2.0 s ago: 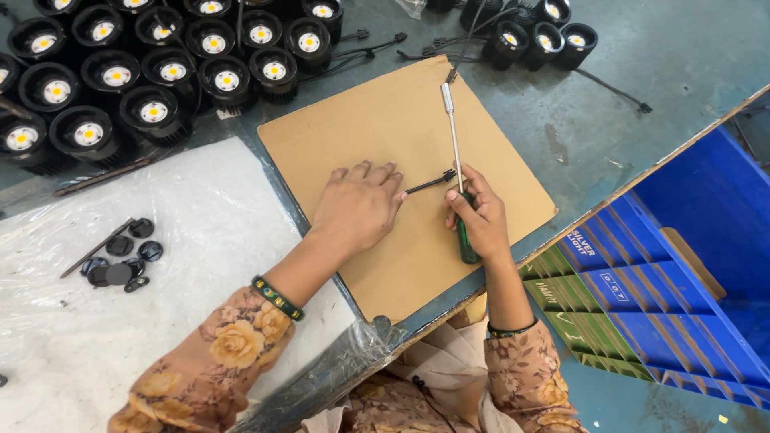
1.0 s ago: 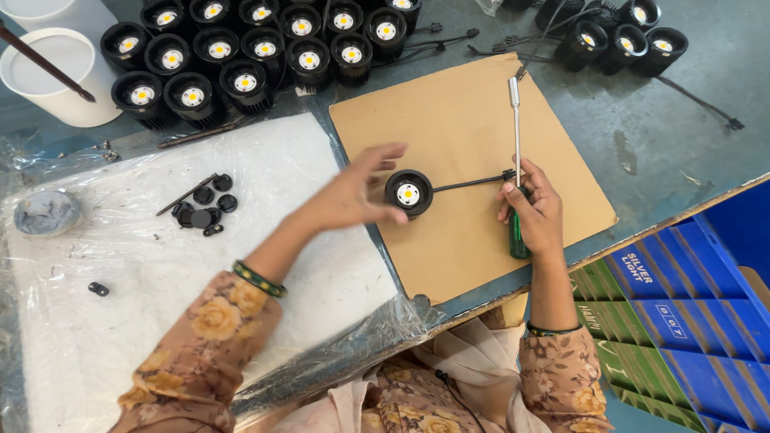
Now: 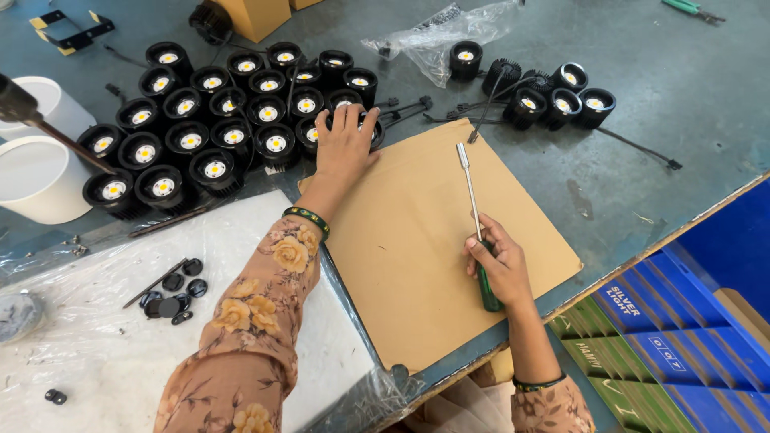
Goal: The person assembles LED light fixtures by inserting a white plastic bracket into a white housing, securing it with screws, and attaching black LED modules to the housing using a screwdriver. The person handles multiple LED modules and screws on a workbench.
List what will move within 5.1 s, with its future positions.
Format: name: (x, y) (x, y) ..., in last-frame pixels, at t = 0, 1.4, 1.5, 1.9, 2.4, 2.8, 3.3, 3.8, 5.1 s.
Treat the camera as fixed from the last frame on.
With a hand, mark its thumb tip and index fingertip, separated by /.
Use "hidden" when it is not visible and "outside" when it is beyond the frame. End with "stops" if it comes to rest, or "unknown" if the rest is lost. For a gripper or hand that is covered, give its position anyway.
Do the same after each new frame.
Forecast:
green-handled nut driver: (478, 226) (473, 228) (474, 230) (471, 227) (500, 222) (500, 222) (496, 220) (488, 223) (450, 212)
black finned LED module with cable: (502, 78) (502, 78) (502, 78) (502, 78) (502, 78) (457, 117) (410, 245) (398, 276) (403, 302)
left hand: (378, 156)/(375, 109) (405, 144)/(403, 127) (430, 164)/(432, 128) (426, 106)/(426, 83) (501, 102)/(489, 114) (504, 29)/(517, 39) (404, 209)/(422, 218) (387, 294)/(388, 228) (405, 315)/(400, 280)
right hand: (470, 241)/(474, 215) (464, 242)/(468, 215) (464, 243)/(469, 216) (463, 242)/(468, 215) (484, 231)/(498, 209) (486, 230)/(498, 208) (486, 228)/(496, 205) (478, 228)/(484, 205) (397, 335)/(420, 250)

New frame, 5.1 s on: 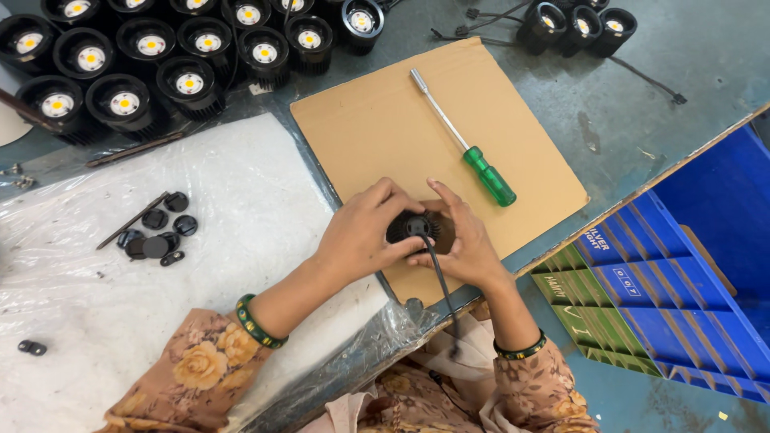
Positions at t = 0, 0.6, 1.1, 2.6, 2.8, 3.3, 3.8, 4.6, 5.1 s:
small round black plastic cap: (185, 225) (185, 225) (185, 225) (201, 211) (297, 229) (383, 195) (413, 225) (469, 224) (452, 226)
left hand: (421, 245)/(415, 210) (412, 207)/(397, 206) (410, 199)/(401, 206) (207, 217)/(209, 206) (301, 229)/(311, 221) (374, 193)/(383, 184) (413, 235)/(413, 218) (407, 231)/(409, 212) (416, 220)/(419, 205)
right hand: (408, 266)/(433, 180) (411, 264)/(437, 194) (410, 270)/(418, 215) (412, 262)/(415, 210) (411, 261)/(414, 209) (415, 266)/(417, 213) (424, 257)/(434, 215) (462, 229)/(470, 211) (449, 234)/(447, 212)

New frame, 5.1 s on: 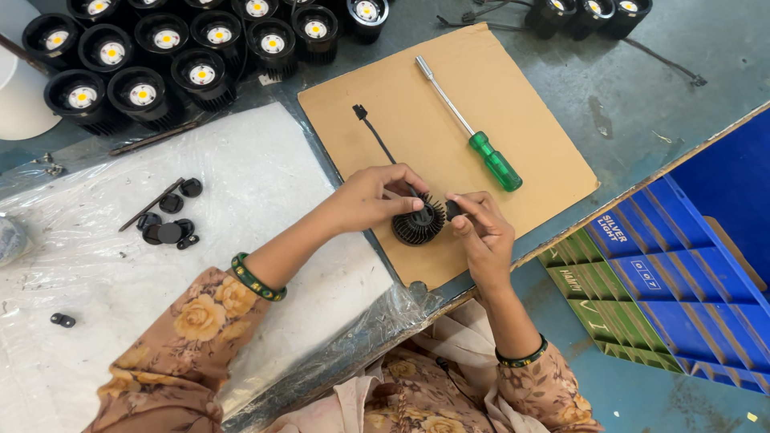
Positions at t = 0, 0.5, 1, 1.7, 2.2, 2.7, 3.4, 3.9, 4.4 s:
black finned LED module with cable: (417, 219) (421, 231) (427, 229) (430, 229) (423, 231) (424, 230) (428, 229) (421, 231) (415, 234)
small round black plastic cap: (454, 209) (437, 217) (442, 221) (430, 221) (426, 227) (427, 222) (430, 223) (424, 224) (422, 225)
left hand: (419, 205)/(422, 190) (420, 213)/(415, 207) (424, 207)/(420, 205) (427, 206)/(423, 202) (427, 206)/(421, 204) (427, 205)/(422, 202) (430, 204)/(425, 200) (422, 204)/(413, 184) (414, 269)/(420, 229)
right hand: (452, 218)/(451, 197) (446, 225)/(448, 205) (454, 223)/(454, 214) (423, 234)/(450, 212) (437, 241)/(433, 219) (442, 232)/(434, 214) (450, 231)/(441, 215) (443, 232)/(431, 218) (437, 237)/(434, 217)

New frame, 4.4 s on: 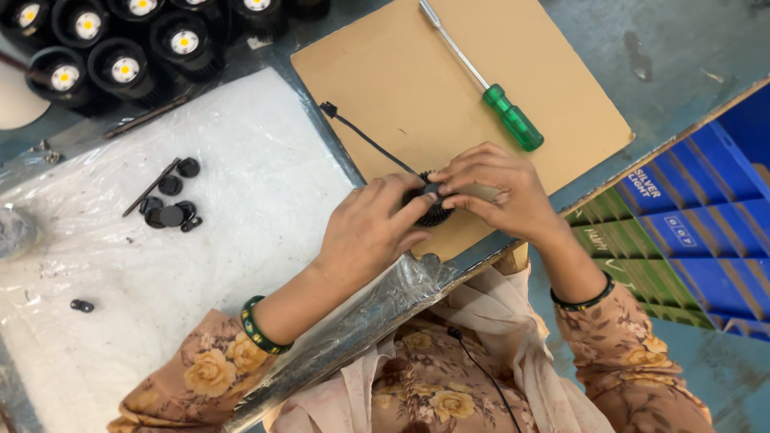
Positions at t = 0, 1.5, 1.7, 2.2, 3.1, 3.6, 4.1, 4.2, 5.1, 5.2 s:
green-handled nut driver: (479, 78) (540, 144) (594, 156) (625, 160) (605, 151) (534, 134) (513, 153) (549, 158) (551, 150) (468, 143)
small round black plastic cap: (433, 191) (445, 187) (449, 187) (446, 187) (445, 187) hidden hidden hidden (444, 189) (443, 189)
right hand: (451, 203)/(447, 182) (540, 133)/(503, 165) (687, 152)/(609, 164) (690, 169)/(625, 191) (686, 125)/(610, 153) (525, 136)/(496, 171) (551, 137)/(511, 168) (535, 159)/(509, 183) (704, 114)/(597, 146) (547, 110)/(508, 149)

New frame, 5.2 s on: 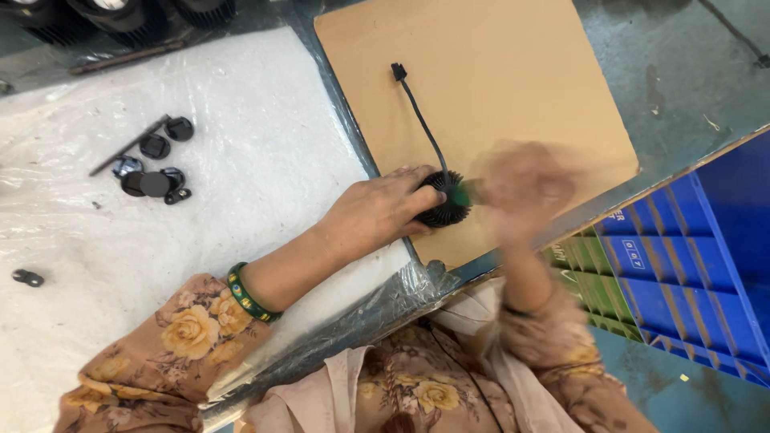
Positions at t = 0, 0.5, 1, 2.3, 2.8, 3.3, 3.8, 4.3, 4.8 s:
green-handled nut driver: (553, 186) (606, 203) (711, 254) (546, 161) (616, 151) (674, 188) (593, 145) (491, 127) (496, 106)
black finned LED module with cable: (442, 198) (439, 200) (452, 207) (467, 181) (462, 187) (455, 198) (437, 201) (437, 200) (429, 168)
small round black plastic cap: (451, 195) (448, 196) (462, 201) hidden hidden (469, 193) (442, 191) (439, 186) hidden
left hand: (425, 235)/(433, 199) (423, 239)/(432, 178) (446, 244)/(461, 176) (469, 212)/(485, 149) (466, 224)/(480, 163) (452, 236)/(467, 169) (430, 231)/(445, 169) (429, 232)/(443, 164) (431, 196)/(418, 127)
right hand: (623, 160)/(557, 182) (613, 183)/(557, 207) outside/(701, 245) (585, 123)/(552, 159) (689, 128)/(640, 158) (702, 168)/(629, 190) (542, 150)/(521, 172) (490, 154)/(493, 117) (488, 134)/(491, 111)

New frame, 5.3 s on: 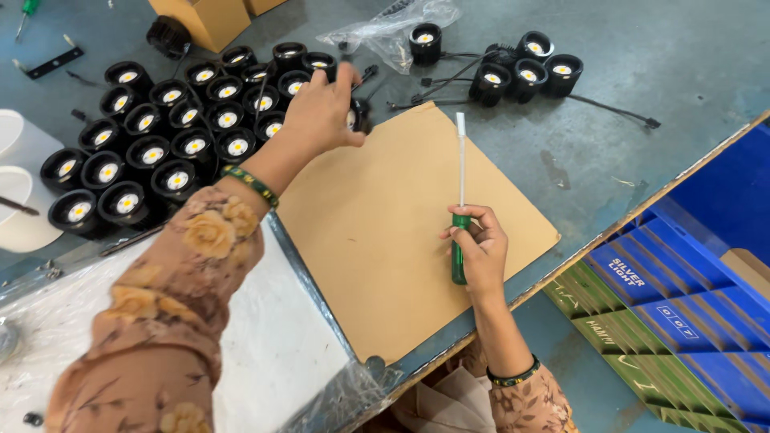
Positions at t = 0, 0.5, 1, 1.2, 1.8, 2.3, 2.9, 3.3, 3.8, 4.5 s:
green-handled nut driver: (461, 201) (454, 209) (449, 211) (448, 211) (451, 209) (441, 211) (448, 204) (448, 201) (451, 199) (454, 198)
black finned LED module with cable: (349, 115) (341, 90) (347, 88) (347, 88) (347, 88) (347, 88) (347, 88) (347, 88) (347, 88) hidden
black finned LED module with cable: (425, 43) (425, 43) (425, 43) (425, 43) (414, 84) (385, 85) (396, 79) (392, 238) (383, 278) (385, 273)
left hand: (361, 140)/(353, 80) (363, 91)/(354, 59) (434, 72)/(443, 33) (431, 83)/(427, 60) (416, 75)/(415, 67) (405, 95)/(387, 47) (413, 93)/(383, 65) (399, 266)/(390, 210) (400, 308)/(392, 247) (396, 303)/(394, 260)
right hand: (452, 230)/(454, 212) (446, 234)/(446, 220) (445, 238)/(441, 226) (443, 240)/(439, 227) (445, 233)/(443, 220) (439, 236)/(434, 225) (439, 229)/(438, 217) (438, 223)/(441, 205) (446, 222)/(449, 209) (453, 219)/(456, 209)

